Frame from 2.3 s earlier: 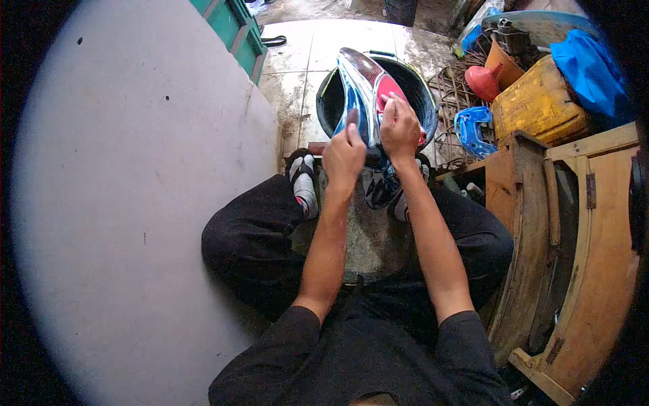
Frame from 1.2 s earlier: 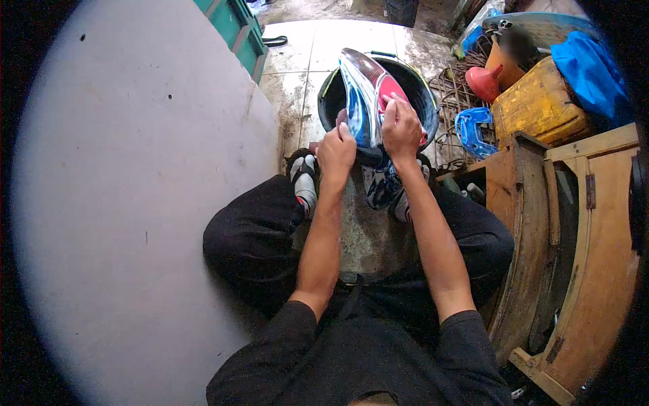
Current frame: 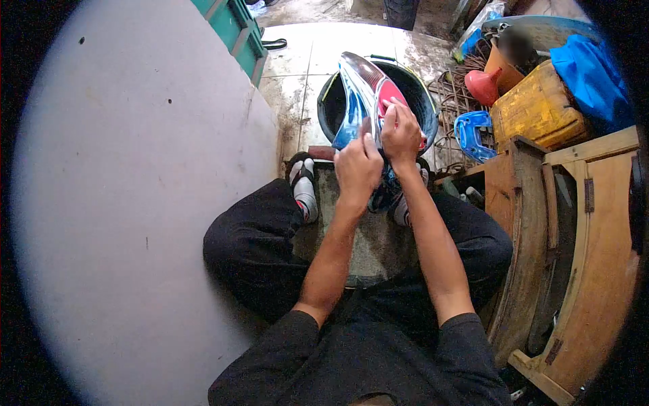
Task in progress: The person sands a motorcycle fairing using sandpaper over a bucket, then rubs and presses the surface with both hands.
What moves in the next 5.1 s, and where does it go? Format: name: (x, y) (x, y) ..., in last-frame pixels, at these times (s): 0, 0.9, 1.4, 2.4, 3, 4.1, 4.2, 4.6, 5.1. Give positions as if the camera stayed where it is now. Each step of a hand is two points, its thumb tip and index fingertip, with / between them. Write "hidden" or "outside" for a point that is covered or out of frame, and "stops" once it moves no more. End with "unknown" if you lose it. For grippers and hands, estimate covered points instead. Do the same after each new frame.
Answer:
folded brown sandpaper: (365, 127) (348, 125) (344, 123) (342, 121) (366, 128) (366, 125) (361, 123) (357, 121) (339, 121)
left hand: (369, 136)/(364, 127) (351, 132)/(348, 138) (347, 128)/(346, 138) (348, 126)/(345, 136) (367, 132)/(363, 142) (367, 131)/(362, 140) (363, 132)/(360, 135) (359, 130)/(356, 138) (342, 126)/(342, 132)

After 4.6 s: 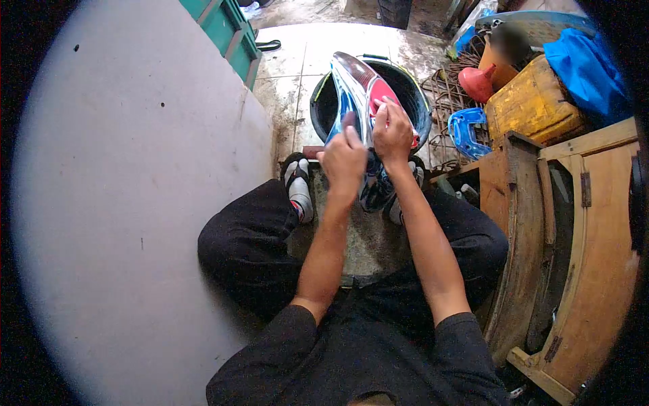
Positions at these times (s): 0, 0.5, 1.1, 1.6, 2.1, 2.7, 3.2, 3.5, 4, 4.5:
folded brown sandpaper: (349, 121) (331, 120) (362, 120) (345, 121) (333, 123) (353, 126) (337, 121) (356, 124) (333, 121) (344, 125)
left hand: (350, 130)/(348, 138) (334, 125)/(334, 131) (361, 128)/(358, 132) (346, 128)/(342, 136) (335, 126)/(336, 136) (354, 135)/(350, 139) (343, 128)/(340, 136) (357, 133)/(353, 139) (338, 126)/(336, 135) (347, 131)/(345, 141)

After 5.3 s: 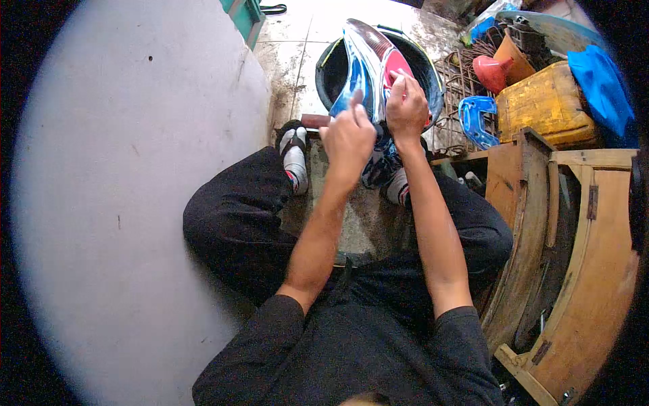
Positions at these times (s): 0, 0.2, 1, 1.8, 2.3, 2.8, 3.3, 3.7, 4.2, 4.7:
folded brown sandpaper: (356, 99) (337, 94) (338, 105) (360, 109) (362, 116) (333, 110) (354, 116) (361, 117) (346, 109) (340, 108)
left hand: (360, 106)/(353, 113) (341, 99)/(338, 110) (344, 111)/(341, 109) (358, 116)/(356, 109) (361, 125)/(360, 112) (334, 116)/(337, 112) (353, 125)/(352, 112) (354, 122)/(360, 120) (344, 115)/(359, 121) (340, 113)/(353, 127)

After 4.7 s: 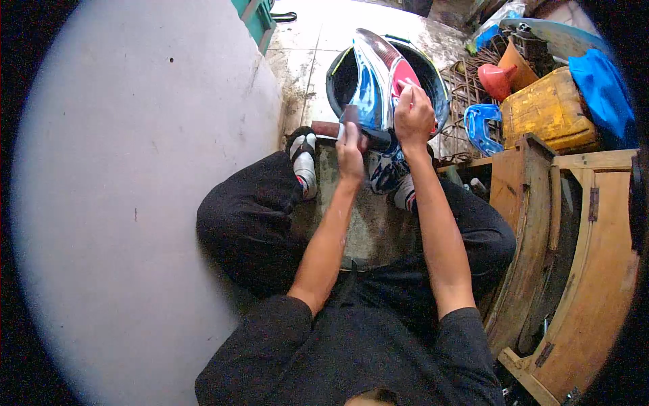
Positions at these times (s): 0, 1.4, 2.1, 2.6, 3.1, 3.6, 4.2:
folded brown sandpaper: (350, 115) (362, 120) (358, 122) (339, 115) (360, 114) (361, 117) (371, 119)
left hand: (350, 120)/(363, 134) (366, 130)/(364, 125) (357, 127)/(357, 116) (341, 120)/(340, 114) (358, 121)/(359, 112) (362, 127)/(361, 119) (369, 128)/(371, 127)

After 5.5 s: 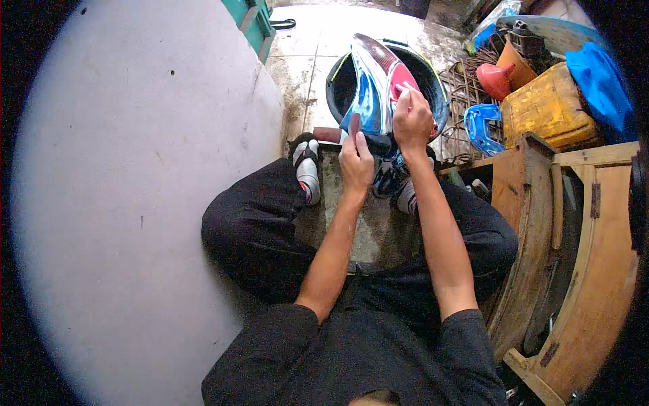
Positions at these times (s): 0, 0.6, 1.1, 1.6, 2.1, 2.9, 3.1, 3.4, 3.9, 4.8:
folded brown sandpaper: (354, 124) (356, 125) (351, 121) (356, 121) (367, 125) (347, 123) (358, 124) (337, 123) (365, 129) (356, 128)
left hand: (356, 134)/(353, 123) (362, 130)/(358, 118) (360, 127)/(355, 114) (366, 130)/(364, 119) (373, 130)/(373, 118) (354, 128)/(352, 119) (364, 131)/(361, 118) (344, 127)/(344, 121) (368, 138)/(368, 125) (359, 136)/(359, 127)

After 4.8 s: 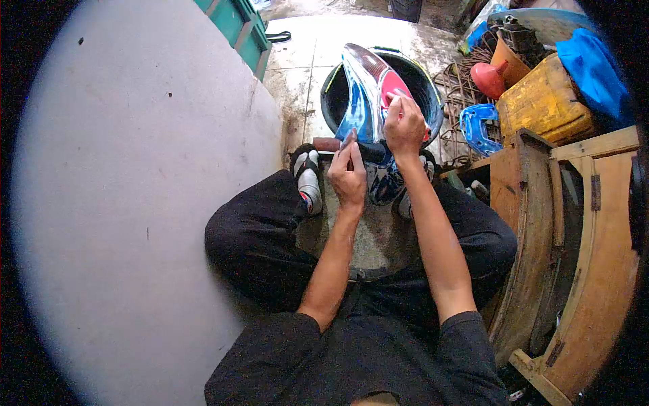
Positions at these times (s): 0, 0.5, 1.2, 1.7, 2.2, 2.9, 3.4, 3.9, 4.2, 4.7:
folded brown sandpaper: (349, 138) (352, 136) (343, 134) (353, 136) (351, 135) (342, 134) (338, 134) (340, 134) (341, 132) (344, 125)
left hand: (352, 145)/(353, 136) (358, 141)/(359, 142) (353, 140)/(351, 138) (358, 140)/(362, 140) (358, 139)/(361, 139) (351, 141)/(352, 138) (350, 140)/(351, 136) (346, 141)/(347, 137) (348, 136)/(349, 133) (352, 129)/(354, 136)

